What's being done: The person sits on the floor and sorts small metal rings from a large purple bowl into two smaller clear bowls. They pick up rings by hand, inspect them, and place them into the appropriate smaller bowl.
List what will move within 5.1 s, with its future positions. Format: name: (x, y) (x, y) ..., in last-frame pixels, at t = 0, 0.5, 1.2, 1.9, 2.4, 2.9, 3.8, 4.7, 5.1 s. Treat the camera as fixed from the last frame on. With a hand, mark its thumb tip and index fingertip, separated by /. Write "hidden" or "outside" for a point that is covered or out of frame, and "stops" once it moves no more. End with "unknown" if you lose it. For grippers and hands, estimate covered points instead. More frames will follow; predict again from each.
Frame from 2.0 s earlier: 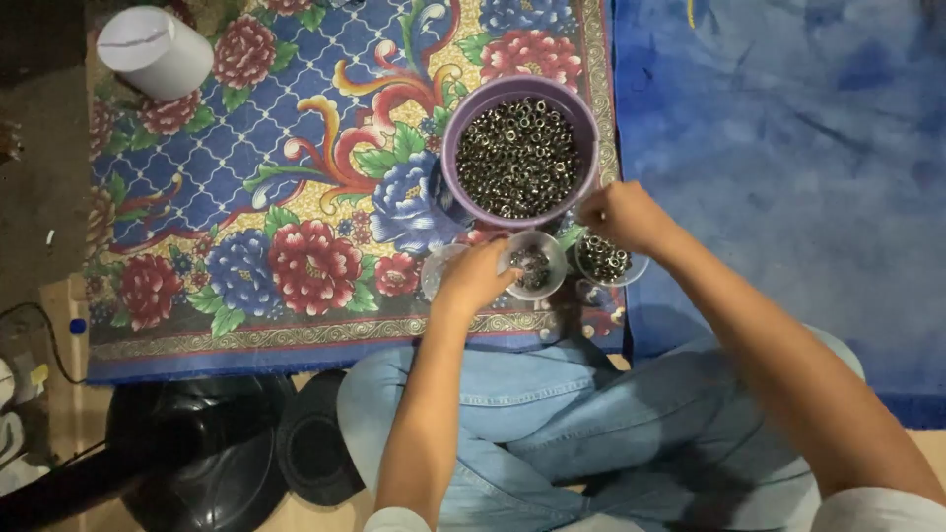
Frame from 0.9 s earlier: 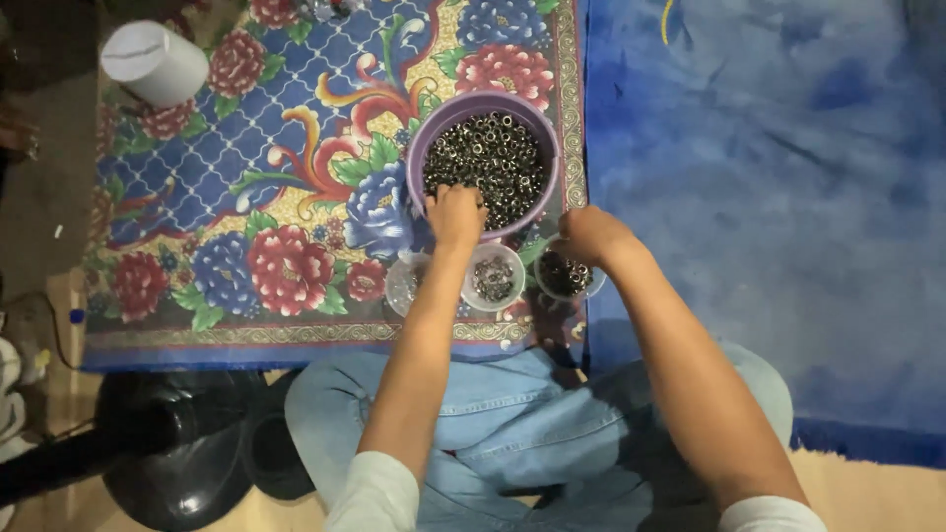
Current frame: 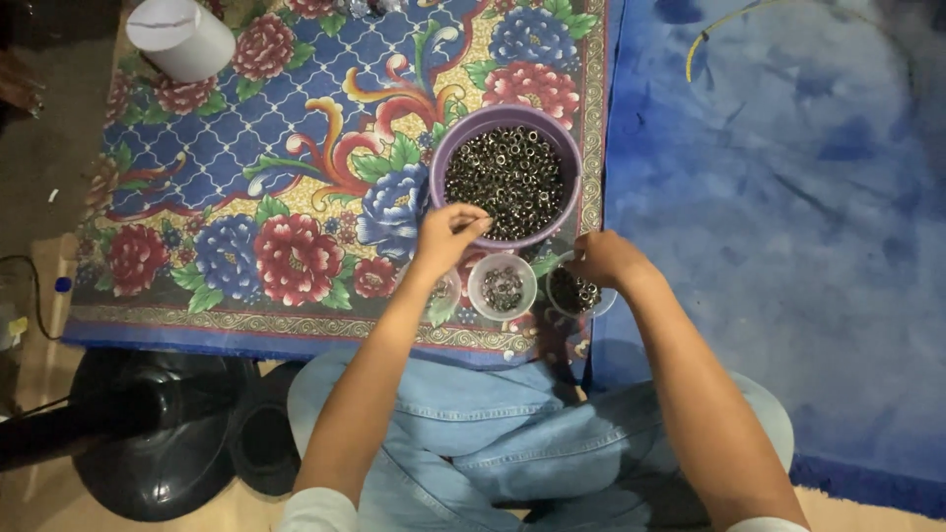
small metal ring: (488, 222) (495, 241) (514, 243) (554, 230) hidden hidden hidden hidden hidden
left hand: (485, 226)/(486, 216) (492, 244)/(493, 232) (508, 244)/(516, 237) (511, 273)/(514, 257) (484, 226)/(485, 220) (497, 206)/(501, 201) (490, 264)/(495, 256) (493, 228)/(493, 218) (489, 223)/(489, 222)
right hand: (568, 267)/(573, 263) (527, 250)/(517, 225) (512, 251)/(508, 236) (555, 241)/(553, 229) (590, 275)/(581, 269) (579, 270)/(579, 264) stops

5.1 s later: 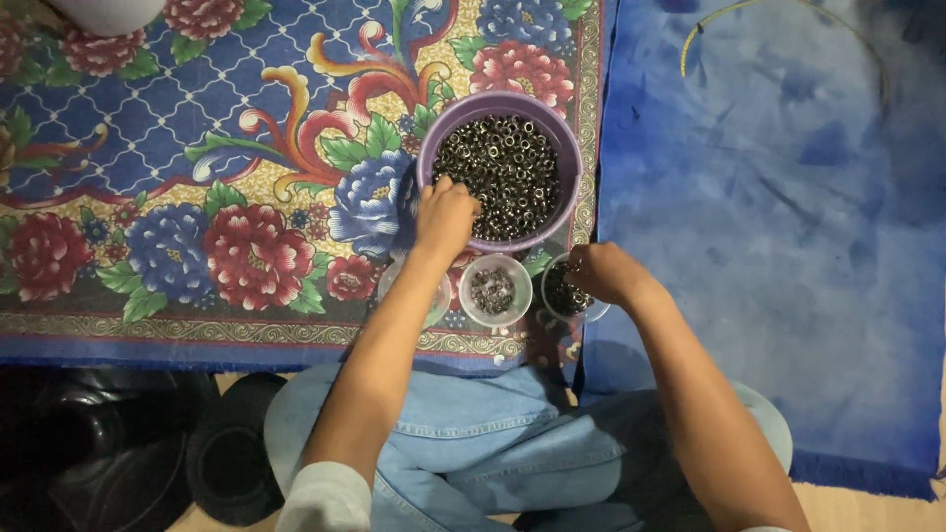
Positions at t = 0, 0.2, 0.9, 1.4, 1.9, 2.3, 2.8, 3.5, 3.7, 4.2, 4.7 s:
small metal ring: hidden hidden (490, 192) (538, 242) (576, 261) hidden hidden hidden hidden hidden hidden
small metal ring: hidden hidden hidden hidden hidden hidden hidden (471, 188) (474, 194) (462, 212) (531, 256)
left hand: (472, 221)/(472, 220) (476, 218)/(478, 216) (486, 185)/(489, 179) (532, 251)/(531, 241) (472, 214)/(469, 206) (469, 215)/(470, 207) (465, 213)/(470, 218) (468, 204)/(479, 191) (473, 211)/(481, 195) (445, 225)/(444, 196) (520, 284)/(517, 261)
right hand: (568, 277)/(568, 268) (568, 277)/(570, 270) (561, 274)/(560, 260) (535, 255)/(532, 231) (573, 272)/(568, 263) (604, 278)/(594, 271) (602, 267)/(603, 256) (597, 265)/(597, 249) (596, 265)/(595, 250) (589, 267)/(587, 252) (547, 256)/(540, 243)

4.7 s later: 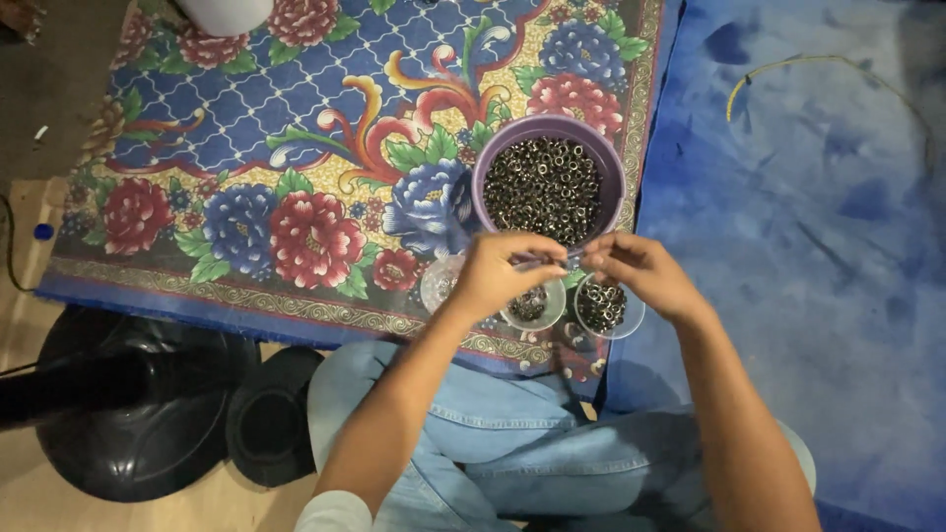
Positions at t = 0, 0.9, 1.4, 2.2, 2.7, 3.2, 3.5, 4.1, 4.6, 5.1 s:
small metal ring: hidden hidden hidden (537, 190) (554, 242) (577, 249) (577, 254) (562, 256) (598, 270) hidden
left hand: (564, 279)/(565, 256) (503, 277)/(503, 256) (510, 280)/(507, 255) (517, 273)/(511, 243) (550, 254)/(547, 237) (547, 251)/(551, 235) (544, 248)/(547, 230) (547, 258)/(552, 240) (531, 232)/(533, 223) (509, 264)/(505, 246)
right hand: (589, 261)/(583, 249) (602, 300)/(594, 301) (572, 256)/(567, 247) (536, 190)/(540, 186) (558, 243)/(563, 241) (577, 256)/(582, 253) (576, 259)/(602, 247) (561, 267)/(558, 249) (601, 281)/(597, 268) (590, 246)/(585, 241)

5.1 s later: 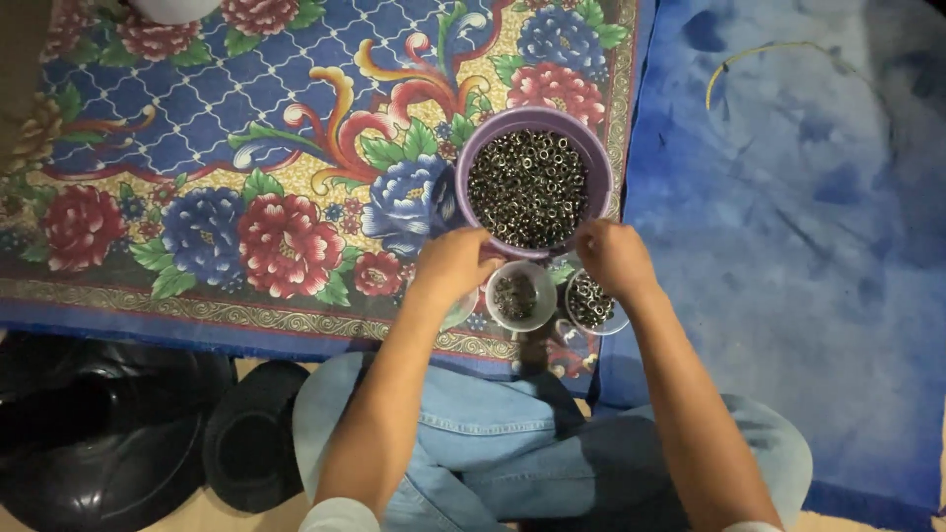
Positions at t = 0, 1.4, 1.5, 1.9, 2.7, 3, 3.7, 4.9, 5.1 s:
small metal ring: hidden (548, 249) (552, 249) (572, 242) hidden hidden hidden hidden hidden
left hand: (500, 267)/(495, 247) (539, 247)/(546, 237) (541, 252)/(548, 238) (539, 254)/(544, 235) (526, 302)/(520, 290) (514, 306)/(512, 286) (512, 296)/(506, 273) (518, 281)/(513, 263) (522, 260)/(522, 236)
right hand: (580, 243)/(575, 238) (546, 257)/(545, 250) (551, 258)/(551, 251) (569, 250)/(572, 245) (610, 296)/(607, 286) (609, 301)/(608, 292) (529, 244)/(535, 224) (541, 215)/(541, 207) (534, 213)/(542, 205)

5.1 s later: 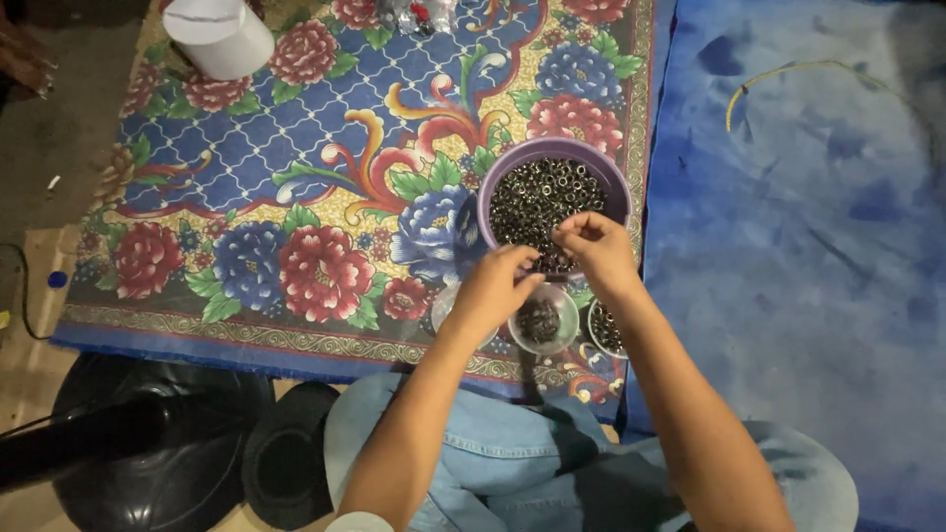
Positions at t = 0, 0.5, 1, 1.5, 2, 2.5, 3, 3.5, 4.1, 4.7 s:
small metal ring: (557, 231) (551, 243) (550, 250) (581, 283) (578, 286) (587, 283) (583, 289) (583, 294) (592, 291) (580, 289)
left hand: (539, 282)/(539, 259) (546, 265)/(556, 238) (541, 257)/(548, 246) (544, 296)/(550, 293) (572, 302)/(579, 288) (569, 301)/(572, 299) (567, 291)/(582, 288) (573, 296)/(578, 296) (562, 305)/(568, 299) (570, 296)/(575, 284)
right hand: (551, 237)/(558, 229) (549, 245)/(555, 236) (558, 250)/(563, 244) (584, 286)/(592, 278) (580, 283)/(588, 276) (591, 279)/(599, 270) (578, 296)/(582, 279) (588, 303)/(584, 288) (587, 304)/(588, 283) (573, 294)/(582, 280)

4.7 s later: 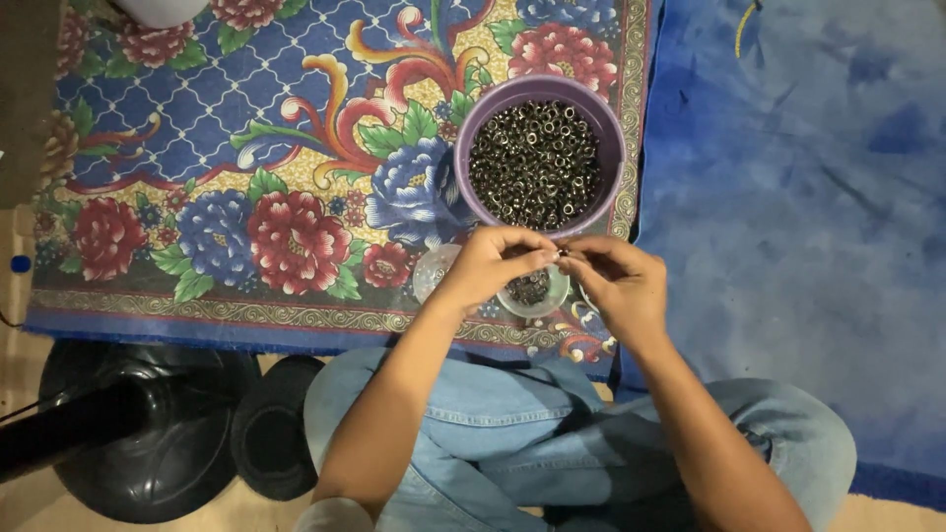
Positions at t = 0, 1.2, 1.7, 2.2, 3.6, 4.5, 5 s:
small metal ring: (562, 253) (560, 264) (620, 261) hidden hidden hidden hidden
left hand: (551, 261)/(556, 247) (548, 271)/(553, 268) (516, 244)/(516, 234) (537, 188)/(548, 180) (533, 264)/(531, 246) (533, 244)/(529, 225) (545, 260)/(550, 244)
right hand: (554, 259)/(564, 243) (563, 276)/(561, 266) (632, 269)/(617, 263) (612, 278)/(603, 255) (534, 266)/(531, 241) (557, 262)/(553, 250) (549, 256)/(547, 240)

